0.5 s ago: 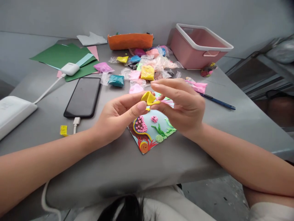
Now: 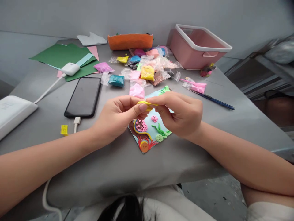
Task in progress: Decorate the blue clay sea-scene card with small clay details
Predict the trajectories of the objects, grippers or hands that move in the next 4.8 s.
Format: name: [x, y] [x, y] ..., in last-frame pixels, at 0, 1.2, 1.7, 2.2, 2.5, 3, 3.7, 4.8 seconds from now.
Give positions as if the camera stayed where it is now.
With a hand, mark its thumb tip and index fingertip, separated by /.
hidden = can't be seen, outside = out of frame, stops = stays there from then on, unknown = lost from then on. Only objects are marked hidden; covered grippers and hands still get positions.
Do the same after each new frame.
yellow clay lump: [147, 104] [154, 99] [146, 101] [141, 100] [155, 110] [139, 114] [141, 105] [133, 109]
blue clay sea-scene card: [154, 123] [154, 123] [154, 123] [154, 123] [154, 123] [167, 117] [154, 127] [154, 127]
pink sculpting tool: hidden hidden hidden hidden [189, 79] [180, 78] [182, 94] [173, 124]
left hand: [157, 105]/[150, 111] [158, 115]/[151, 111] [157, 110]/[153, 110] [153, 103]/[143, 110] [155, 117]/[157, 118] [155, 117]/[152, 115] [151, 105]/[143, 97] [150, 114]/[137, 102]
right hand: [155, 102]/[146, 107] [158, 91]/[159, 93] [151, 109]/[146, 117] [193, 105]/[187, 99] [193, 87]/[191, 89] [175, 83]/[177, 84] [152, 94]/[154, 92] [145, 114]/[143, 114]

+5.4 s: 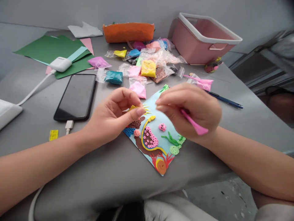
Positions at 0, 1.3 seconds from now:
pink sculpting tool: [192, 122] [182, 122]
left hand: [152, 111]/[137, 107] [142, 105]/[145, 101]
right hand: [158, 109]/[158, 111] [149, 119]/[154, 119]

